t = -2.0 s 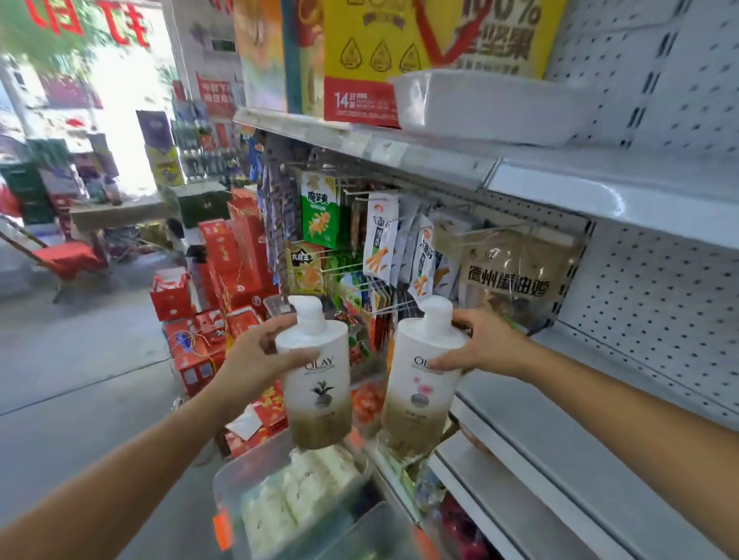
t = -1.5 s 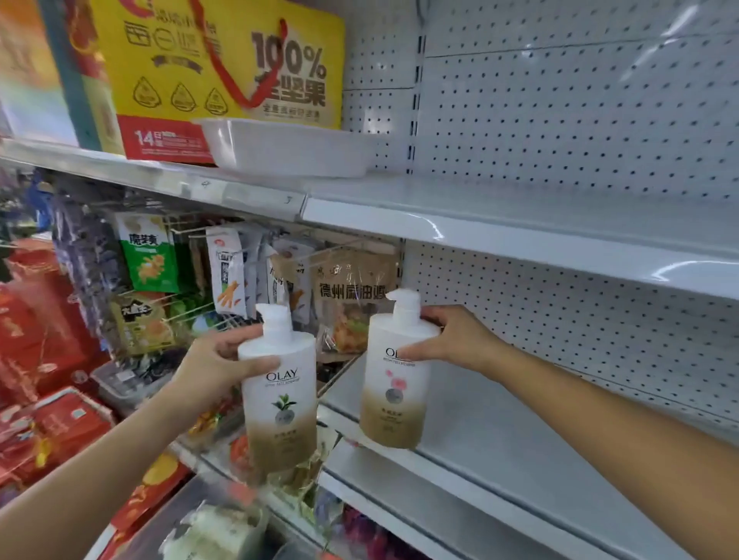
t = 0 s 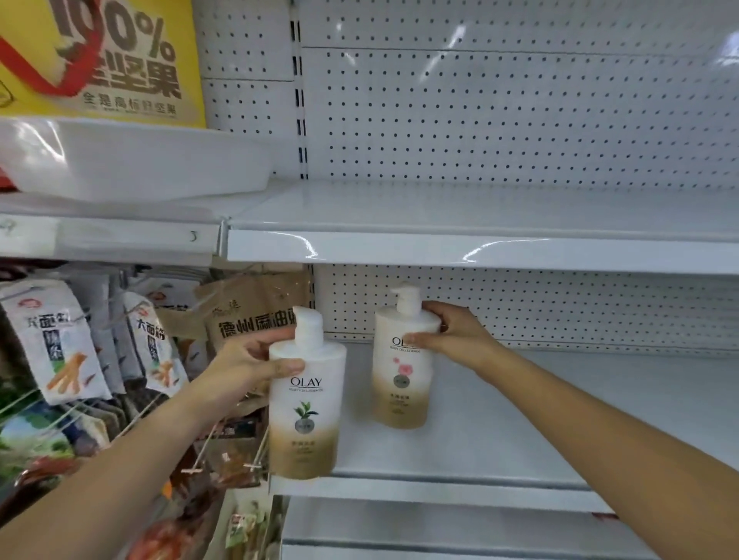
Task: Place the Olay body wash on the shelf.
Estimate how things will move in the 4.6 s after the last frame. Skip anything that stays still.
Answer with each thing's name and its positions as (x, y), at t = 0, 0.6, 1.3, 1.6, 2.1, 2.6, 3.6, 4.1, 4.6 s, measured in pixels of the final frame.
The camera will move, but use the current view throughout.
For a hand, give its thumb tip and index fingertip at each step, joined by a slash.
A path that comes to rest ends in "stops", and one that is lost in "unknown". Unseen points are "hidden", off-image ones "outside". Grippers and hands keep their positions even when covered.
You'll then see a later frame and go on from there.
Olay pump bottle with green leaf design: (306, 402) (317, 392) (313, 385) (315, 386) (316, 384) (332, 375) (334, 368) (339, 361) (340, 358)
Olay pump bottle with pink flower design: (403, 364) (372, 335) (347, 323) (347, 321) (354, 308) stops
left hand: (308, 370)/(308, 333) (313, 361)/(317, 332) (309, 353)/(316, 327) (311, 354)/(316, 329) (313, 353)/(316, 328) (326, 348)/(331, 315) (327, 342)/(325, 304) (334, 336)/(332, 304) (333, 335)/(334, 305)
right hand: (404, 340)/(406, 313) (370, 317)/(375, 293) (346, 308)/(347, 285) (347, 309)/(349, 284) (360, 304)/(370, 287) (353, 442)/(363, 385) (338, 417)/(347, 362) (342, 409)/(352, 356) (344, 403)/(355, 355)

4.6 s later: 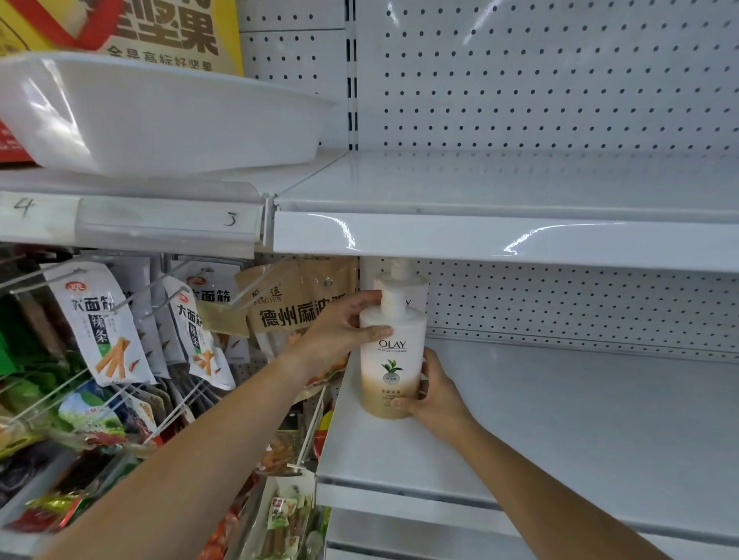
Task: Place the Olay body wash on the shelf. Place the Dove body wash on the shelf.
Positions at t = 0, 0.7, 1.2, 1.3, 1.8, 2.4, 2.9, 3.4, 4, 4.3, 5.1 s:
left hand: (387, 334)/(388, 298) (390, 346)/(381, 317) (382, 373)/(345, 350) (383, 387)/(341, 357) (288, 538)/outside outside outside outside outside outside outside
right hand: (396, 407)/(407, 353) (400, 404)/(409, 368) (433, 373)/(447, 339) (423, 385)/(433, 349) (346, 493)/(336, 436) outside outside outside outside outside outside

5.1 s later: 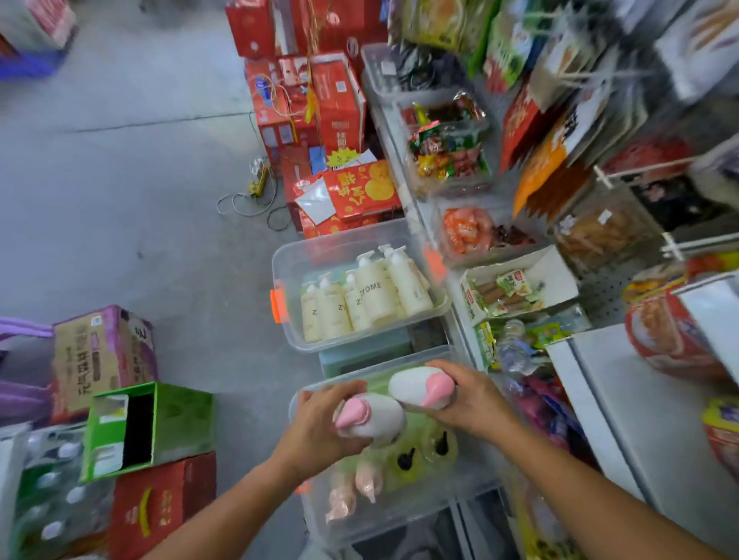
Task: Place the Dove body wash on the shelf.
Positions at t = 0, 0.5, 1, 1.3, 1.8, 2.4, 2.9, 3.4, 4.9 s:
white Dove bottle with pink pump: (419, 388) (522, 346) hidden hidden hidden hidden hidden hidden hidden
white Dove bottle with pink pump: (372, 418) (423, 374) outside hidden hidden hidden hidden hidden hidden
left hand: (370, 445)/(368, 386) (431, 392)/(462, 314) unknown
right hand: (419, 414)/(422, 371) (522, 383)/(541, 325) unknown

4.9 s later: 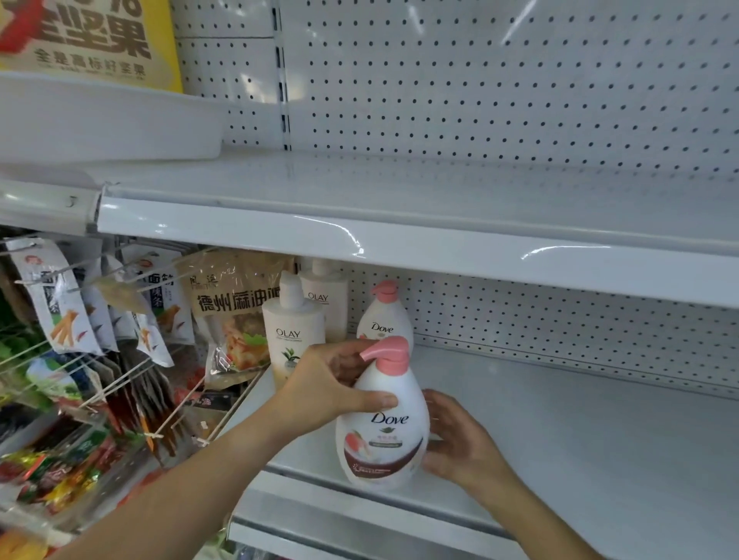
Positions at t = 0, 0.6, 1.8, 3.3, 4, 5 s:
white Dove bottle with pink pump: (383, 421) (402, 424) (396, 394) (382, 377) (376, 375) (376, 375)
left hand: (389, 404)/(391, 354) (409, 402)/(410, 351) (418, 318)/(400, 278) (403, 288)/(376, 302) (411, 319)/(401, 293) outside
right hand: (411, 455)/(416, 402) (402, 481)/(417, 404) (385, 432)/(410, 374) (369, 414)/(395, 362) (443, 347)/(450, 313) outside/(172, 519)

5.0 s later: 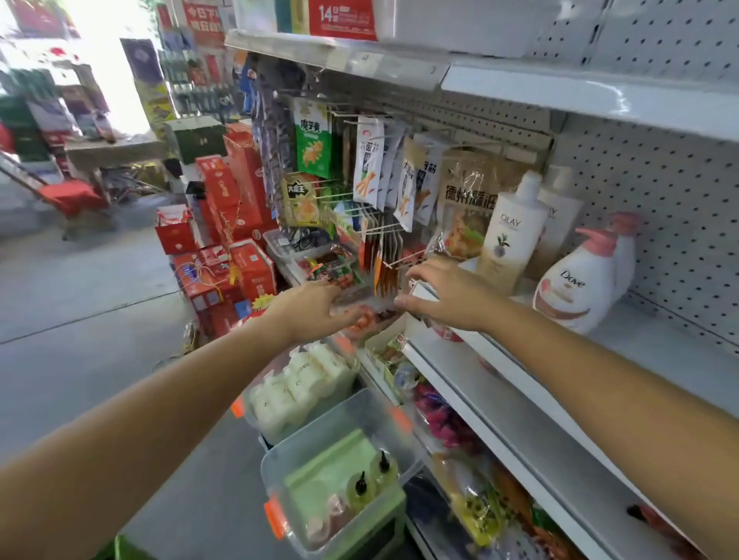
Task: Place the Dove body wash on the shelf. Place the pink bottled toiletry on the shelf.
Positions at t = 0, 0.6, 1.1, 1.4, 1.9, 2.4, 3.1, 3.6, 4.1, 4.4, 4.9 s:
pink pump bottle: (337, 510) (337, 510) (337, 510) (337, 510) (334, 508) (329, 463) (335, 304) (414, 248) (661, 302) outside outside
pink pump bottle: (316, 530) (316, 530) (316, 530) (316, 530) (318, 520) (311, 493) (299, 311) (366, 252) (504, 298) (566, 337) (611, 364)
left hand: (367, 308)/(338, 304) (314, 420)/(298, 411) (315, 529)/(306, 509) (320, 556)/(316, 526) (312, 557)/(319, 533) (315, 501)/(311, 482) (301, 308)/(299, 287) (370, 230)/(373, 214) (516, 263)/(516, 242) (580, 302)/(589, 282) (634, 336)/(646, 309)
right hand: (395, 295)/(408, 272) (324, 411)/(332, 388) (343, 487)/(333, 464) (345, 512)/(332, 486) (340, 510)/(329, 495) (328, 482)/(324, 458) (350, 312)/(346, 286) (435, 246)/(439, 219) (647, 302)/(658, 261) outside outside

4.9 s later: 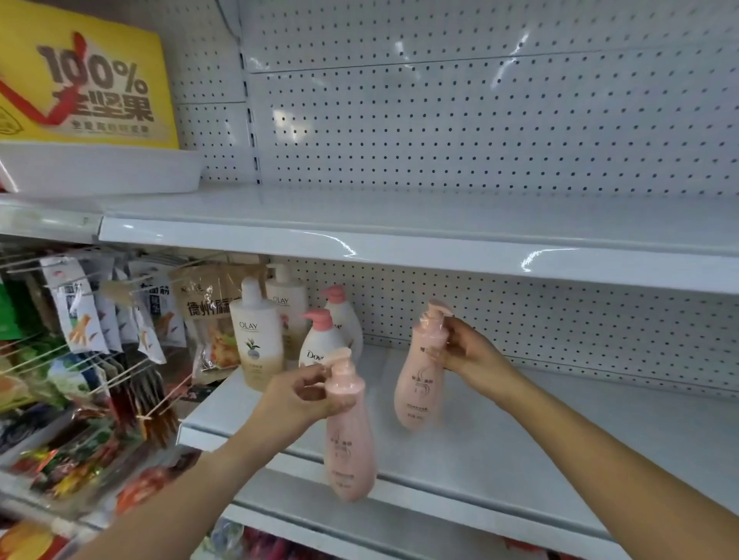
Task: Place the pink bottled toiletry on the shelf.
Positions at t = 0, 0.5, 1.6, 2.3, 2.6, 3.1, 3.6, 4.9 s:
pink pump bottle: (423, 372) (361, 340) (335, 314) (326, 311) (314, 295) stops
pink pump bottle: (348, 432) (323, 423) (313, 413) (317, 401) (331, 378) (357, 373) (372, 364) (376, 365)
left hand: (350, 402)/(349, 375) (335, 403)/(336, 381) (328, 396)/(335, 366) (330, 384)/(334, 359) (342, 359)/(345, 338) (364, 346)/(363, 329) (355, 294)/(366, 283) (369, 290)/(385, 286)
right hand: (430, 352)/(426, 323) (392, 336)/(390, 305) (377, 320)/(375, 290) (375, 321)/(381, 296) (405, 346)/(410, 328) (350, 415)/(371, 366) (361, 401)/(377, 360) (365, 399)/(381, 363)

